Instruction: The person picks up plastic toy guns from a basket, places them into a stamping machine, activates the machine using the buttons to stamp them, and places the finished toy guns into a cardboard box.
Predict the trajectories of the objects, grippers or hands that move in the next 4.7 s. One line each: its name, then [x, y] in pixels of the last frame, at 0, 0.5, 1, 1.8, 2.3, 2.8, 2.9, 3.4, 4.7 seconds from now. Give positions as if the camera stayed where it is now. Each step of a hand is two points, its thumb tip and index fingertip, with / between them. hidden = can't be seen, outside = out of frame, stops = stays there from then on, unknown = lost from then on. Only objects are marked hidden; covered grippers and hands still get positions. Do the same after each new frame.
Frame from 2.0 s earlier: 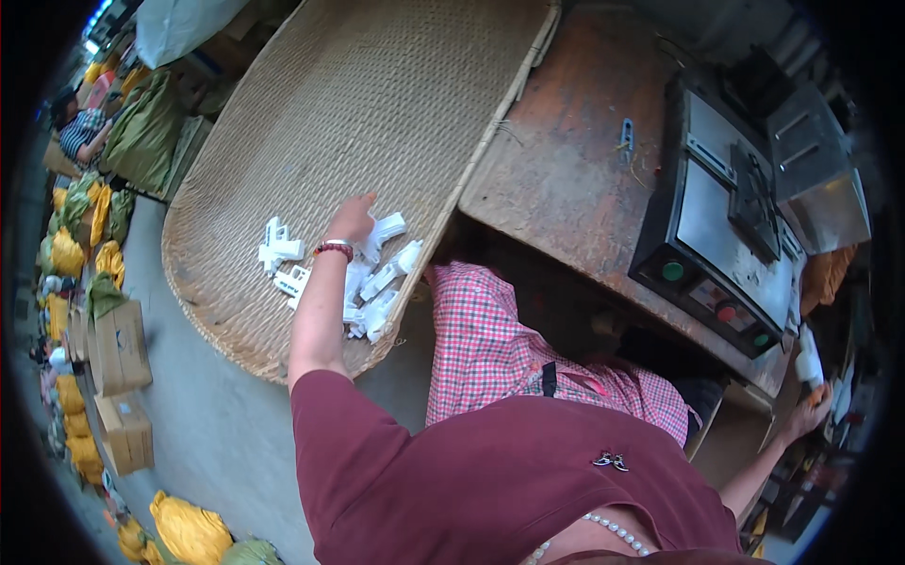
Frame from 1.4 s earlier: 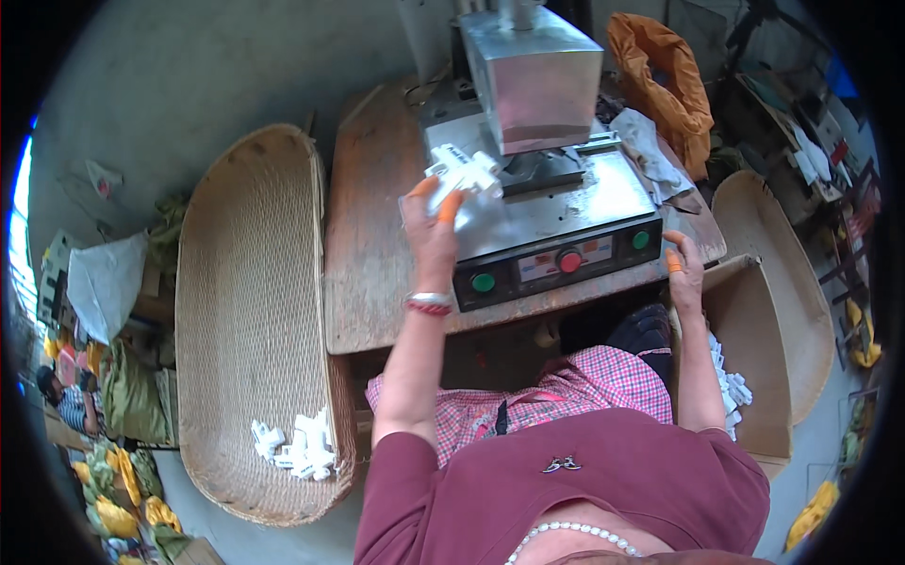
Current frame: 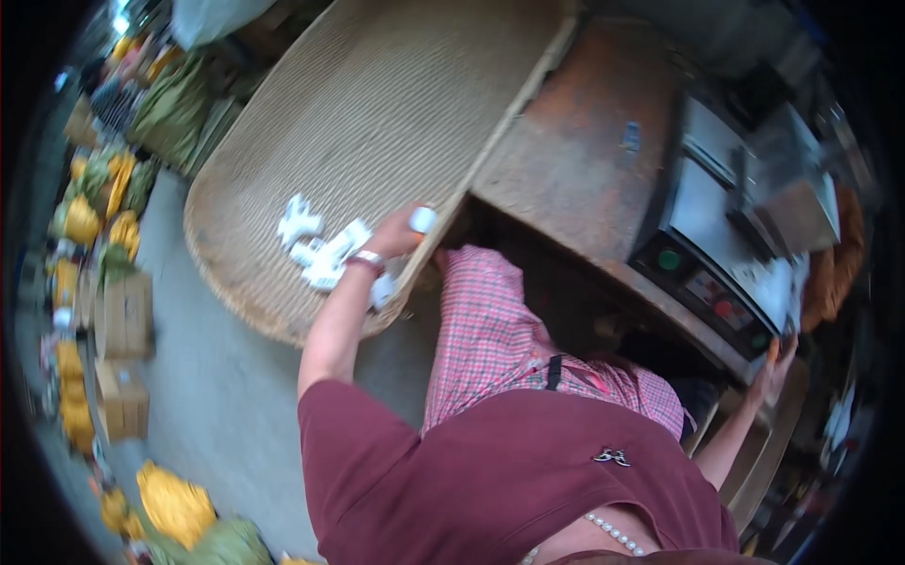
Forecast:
white plastic toy gun: [752, 213] [759, 217] [825, 386] hidden hidden hidden hidden hidden hidden
white plastic toy gun: [420, 220] [708, 206] [753, 221] hidden hidden [742, 212] [786, 255] hidden hidden
white plastic toy gun: hidden hidden hidden hidden [445, 112] [718, 188] [740, 184] [746, 213] [742, 208]
left hand: [422, 232]/[424, 206] [666, 225]/[685, 203] [730, 206]/[737, 191] [382, 170]/[383, 154] [434, 134]/[428, 100] [683, 209]/[701, 184] [709, 201]/[723, 184] [668, 260]/[693, 215] [667, 220]/[682, 201]
right hand: [776, 339]/[792, 330] [757, 236]/[763, 223] [798, 402]/[809, 394] [769, 341]/[768, 331] [786, 304]/[793, 291] [771, 229]/[782, 223] [798, 269]/[808, 267] [745, 335]/[767, 322] [764, 224]/[767, 216]

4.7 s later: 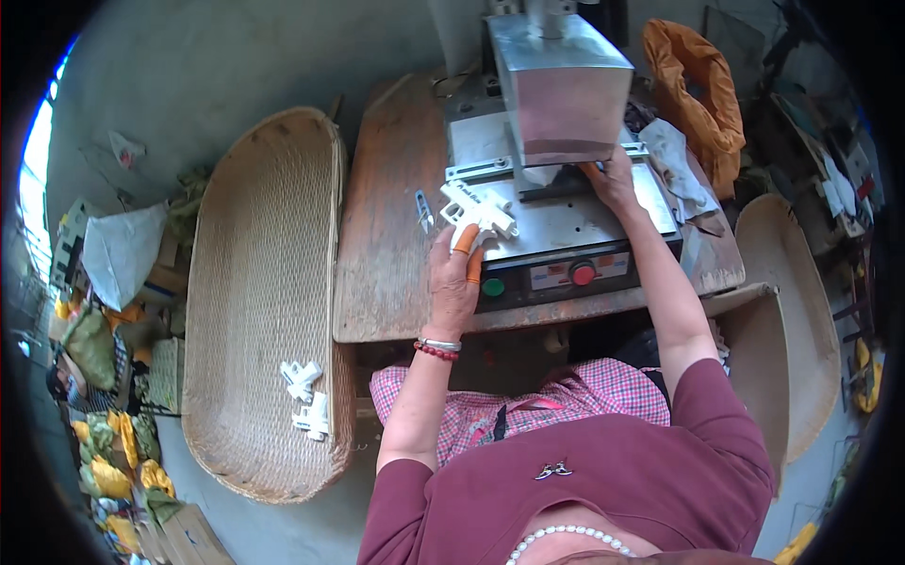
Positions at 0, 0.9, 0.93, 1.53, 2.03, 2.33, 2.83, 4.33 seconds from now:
white plastic toy gun: [478, 212] hidden hidden hidden [627, 165] [778, 369] hidden hidden
white plastic toy gun: [312, 417] [312, 417] [312, 417] [334, 246] [528, 175] [588, 167] hidden hidden
white plastic toy gun: [300, 379] [300, 379] [300, 379] [300, 379] [300, 379] [300, 379] [300, 379] [331, 322]
left hand: [477, 253]/[473, 230] [478, 286]/[462, 248] [451, 286]/[436, 256] [347, 275]/[325, 257] [509, 220]/[504, 190] [546, 179]/[543, 160] [404, 297]/[394, 270] [343, 318]/[335, 300]
right hand: [589, 158]/[587, 147] [672, 249]/[685, 220] [677, 248]/[688, 219] [652, 191]/[647, 174] [655, 168]/[662, 153] [745, 273]/[756, 246] [680, 250]/[689, 223] [632, 147]/[633, 132]

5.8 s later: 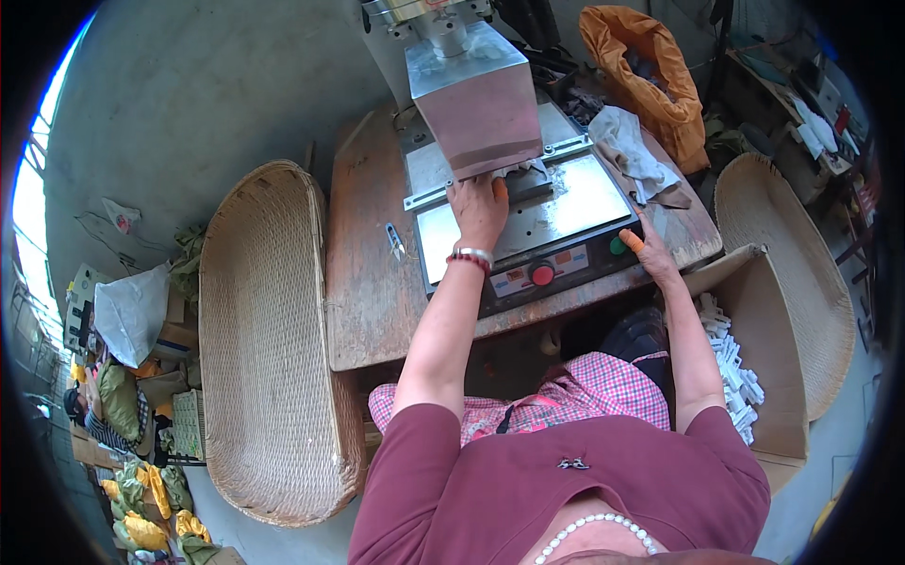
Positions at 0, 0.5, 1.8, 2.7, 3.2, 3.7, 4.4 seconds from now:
white plastic toy gun: [518, 168] [515, 171] hidden [492, 185] [730, 297] hidden hidden
white plastic toy gun: hidden hidden [359, 437] [437, 234] [519, 174] [501, 181] hidden
left hand: [501, 186]/[491, 171] [502, 188]/[488, 170] [356, 445]/[342, 432] [414, 241]/[406, 231] [494, 185]/[487, 172] [469, 300]/[451, 256] [400, 308]/[380, 298]
right hand: [620, 232]/[631, 207] [620, 230]/[632, 205] [649, 201]/[657, 176] [527, 164]/[525, 149] [742, 268]/[745, 249] [621, 253]/[640, 214] [559, 175]/[553, 164]

